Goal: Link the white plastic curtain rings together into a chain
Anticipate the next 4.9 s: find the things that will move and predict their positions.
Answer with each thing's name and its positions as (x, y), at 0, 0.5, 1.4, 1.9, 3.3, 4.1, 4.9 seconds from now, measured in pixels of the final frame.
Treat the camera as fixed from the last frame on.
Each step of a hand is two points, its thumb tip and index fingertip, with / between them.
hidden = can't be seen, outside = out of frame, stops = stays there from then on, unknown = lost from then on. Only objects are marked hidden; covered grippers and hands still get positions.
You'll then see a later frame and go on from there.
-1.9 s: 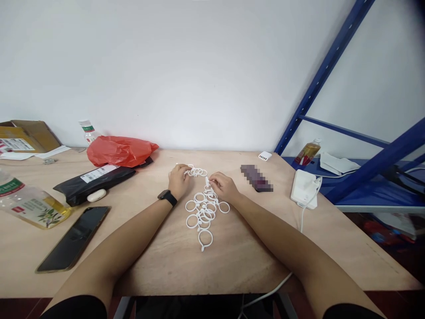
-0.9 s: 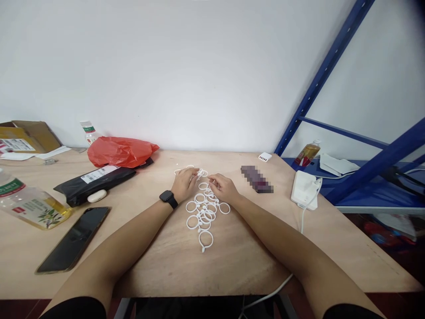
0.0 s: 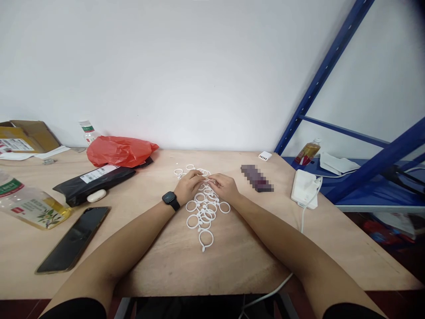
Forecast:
left hand: (202, 181)/(206, 180) (197, 175)/(198, 174) (196, 180)/(198, 180) (203, 181)/(203, 179) (191, 181)/(196, 179) (200, 181)/(205, 179) (206, 186)/(206, 179)
right hand: (208, 182)/(206, 178) (209, 180)/(209, 178) (211, 179)/(207, 169) (208, 186)/(202, 176) (209, 185)/(204, 184) (210, 182)/(208, 170) (209, 183)/(205, 180)

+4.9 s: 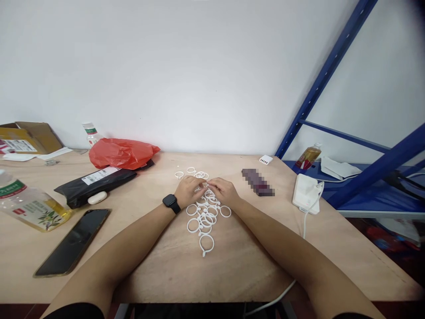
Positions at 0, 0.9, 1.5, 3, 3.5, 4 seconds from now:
left hand: (206, 189)/(207, 182) (198, 185)/(193, 184) (208, 190)/(207, 189) (204, 185)/(205, 186) (195, 176)/(198, 174) (185, 179)/(187, 179)

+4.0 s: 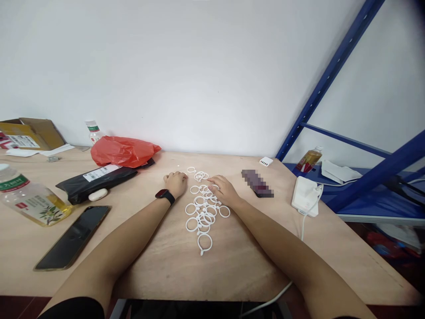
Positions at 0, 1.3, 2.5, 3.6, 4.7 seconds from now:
left hand: (185, 179)/(187, 179) (204, 184)/(205, 180) (198, 183)/(198, 185) (207, 191)/(208, 188) (205, 184)/(206, 185)
right hand: (208, 186)/(206, 180) (209, 186)/(207, 187) (211, 186)/(209, 188) (208, 188)/(205, 180) (211, 184)/(211, 188)

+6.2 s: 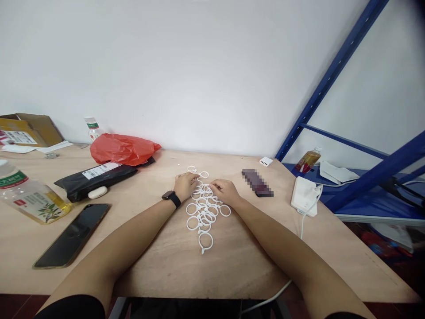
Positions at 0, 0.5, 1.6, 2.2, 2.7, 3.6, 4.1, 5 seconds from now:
white plastic curtain ring: (192, 168) (192, 168) (192, 168) (192, 168) (192, 168) (192, 168) (192, 168) (210, 179)
left hand: (196, 181)/(200, 178) (203, 180)/(201, 180) (204, 180)/(205, 175) (206, 184)/(208, 179) (201, 180)/(200, 174) (198, 176)/(200, 177) (199, 179)/(199, 181) (208, 188)/(209, 188)
right hand: (210, 185)/(209, 188) (210, 185)/(209, 187) (205, 189)/(204, 175) (203, 190)/(202, 179) (203, 190)/(202, 180) (209, 176)/(205, 176) (193, 175)/(192, 172) (212, 184)/(214, 177)

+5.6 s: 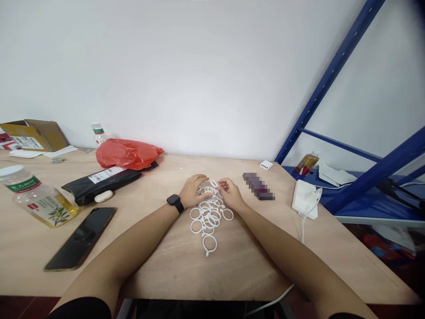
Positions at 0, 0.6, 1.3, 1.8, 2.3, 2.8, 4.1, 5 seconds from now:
white plastic curtain ring: (214, 183) (213, 185) (213, 187) (212, 187) (211, 190) (197, 182) (197, 181) hidden
left hand: (211, 194)/(210, 179) (215, 207)/(214, 185) (213, 197)/(213, 193) (209, 187)/(210, 188) (212, 193)/(211, 192) (197, 182)/(195, 180) (211, 189)/(212, 186) (204, 187)/(210, 184)
right hand: (218, 186)/(218, 183) (213, 191)/(210, 185) (216, 186)/(213, 188) (212, 189)/(209, 183) (217, 191)/(212, 191) (222, 189)/(216, 182) (215, 187)/(212, 184) (211, 190)/(208, 190)

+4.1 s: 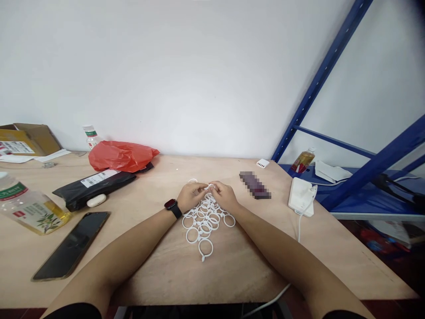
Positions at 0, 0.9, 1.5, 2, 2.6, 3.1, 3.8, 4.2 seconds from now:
white plastic curtain ring: (208, 188) (205, 188) (198, 179) (197, 182) (195, 180) (195, 180) hidden hidden
white plastic curtain ring: hidden hidden hidden hidden (205, 191) (205, 188) (196, 180) (196, 180)
left hand: (207, 189)/(208, 186) (200, 187)/(207, 185) (194, 181)/(199, 176) (193, 184)/(197, 180) (205, 191)/(209, 188) (204, 189)/(207, 187) (193, 184)/(199, 185) (198, 181)/(200, 180)
right hand: (211, 187)/(208, 184) (208, 190)/(205, 190) (213, 187)/(209, 181) (215, 191)/(213, 190) (208, 191)/(205, 192) (209, 190)/(204, 190) (211, 191)/(206, 185) (212, 195)/(204, 194)

